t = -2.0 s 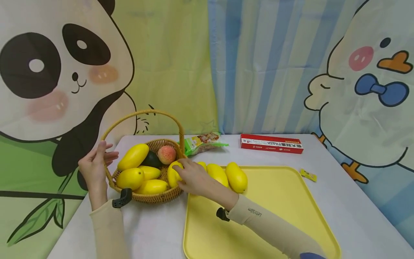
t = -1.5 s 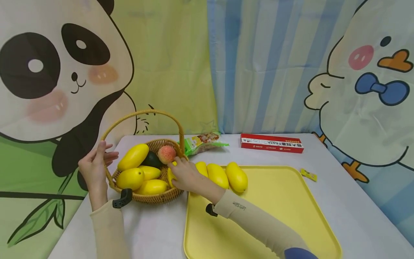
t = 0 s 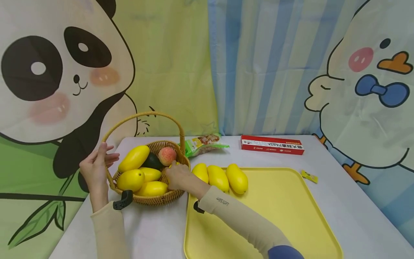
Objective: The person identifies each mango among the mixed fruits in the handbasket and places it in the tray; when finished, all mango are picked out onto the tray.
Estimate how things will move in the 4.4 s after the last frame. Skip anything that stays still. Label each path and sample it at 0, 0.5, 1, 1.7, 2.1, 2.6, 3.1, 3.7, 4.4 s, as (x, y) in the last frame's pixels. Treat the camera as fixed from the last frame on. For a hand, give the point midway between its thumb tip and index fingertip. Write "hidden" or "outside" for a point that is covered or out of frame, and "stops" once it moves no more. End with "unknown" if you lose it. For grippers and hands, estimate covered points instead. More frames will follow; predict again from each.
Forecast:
yellow mango: (175, 172) (176, 171) (174, 172) (169, 171) (178, 163) (213, 158) (240, 162) (256, 166) (254, 174)
right hand: (166, 180) (166, 181) (167, 181) (163, 176) (173, 166) (208, 161) (237, 165) (252, 169) (250, 177)

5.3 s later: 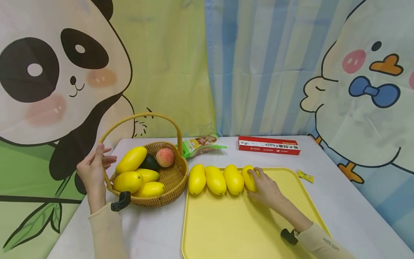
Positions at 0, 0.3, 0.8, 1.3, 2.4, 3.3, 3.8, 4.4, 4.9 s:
yellow mango: (127, 182) (127, 182) (127, 182) (127, 182) (127, 182) (128, 181) (128, 181) (134, 181) (157, 170)
right hand: (247, 183) (246, 180) (224, 182) (187, 180) (136, 183) (126, 185) (123, 184) (130, 183) (155, 171)

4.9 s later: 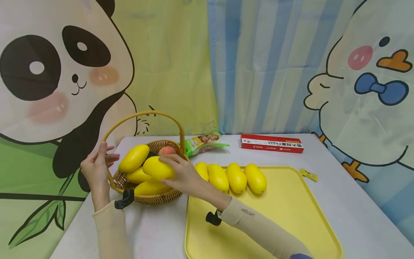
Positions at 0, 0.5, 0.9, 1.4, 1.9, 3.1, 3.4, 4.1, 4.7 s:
yellow mango: (159, 168) (187, 167) (200, 171) (228, 168) (247, 166) (273, 167) (273, 171) (273, 176) (273, 176)
right hand: (158, 170) (188, 169) (202, 174) (230, 172) (250, 168) (275, 169) (275, 172) (276, 178) (274, 174)

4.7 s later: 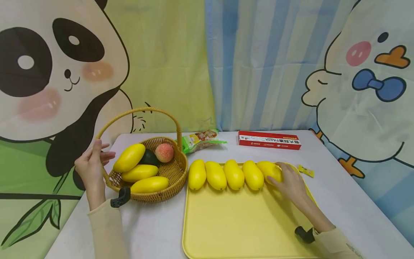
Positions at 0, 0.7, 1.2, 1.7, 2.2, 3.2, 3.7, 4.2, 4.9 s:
yellow mango: (149, 185) (149, 185) (149, 185) (149, 185) (149, 185) (147, 185) (147, 185) (148, 178) (175, 181)
right hand: (272, 171) (220, 164) (176, 174) (157, 178) (154, 182) (147, 186) (146, 185) (149, 179) (177, 182)

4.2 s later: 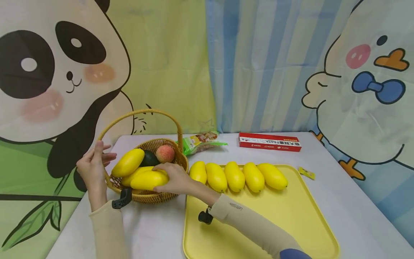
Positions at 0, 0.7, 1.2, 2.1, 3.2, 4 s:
yellow mango: (149, 180) (176, 182) (192, 192) (200, 208) (200, 212) (200, 212)
right hand: (150, 180) (178, 183) (193, 194) (200, 210) (175, 200) (149, 184)

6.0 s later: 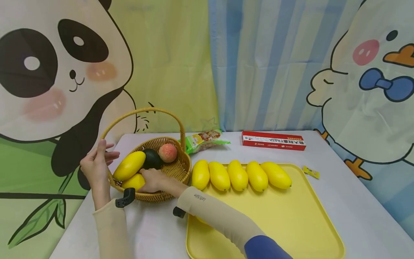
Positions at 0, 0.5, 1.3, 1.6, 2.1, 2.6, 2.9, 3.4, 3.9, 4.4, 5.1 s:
yellow mango: (136, 182) (142, 181) (150, 182) (154, 182) (163, 179) (184, 178) (200, 180) (218, 184) (223, 190) (227, 195) (226, 203)
right hand: (135, 184) (140, 181) (149, 181) (152, 181) (161, 178) (183, 177) (199, 179) (217, 183) (222, 189) (225, 194) (226, 203)

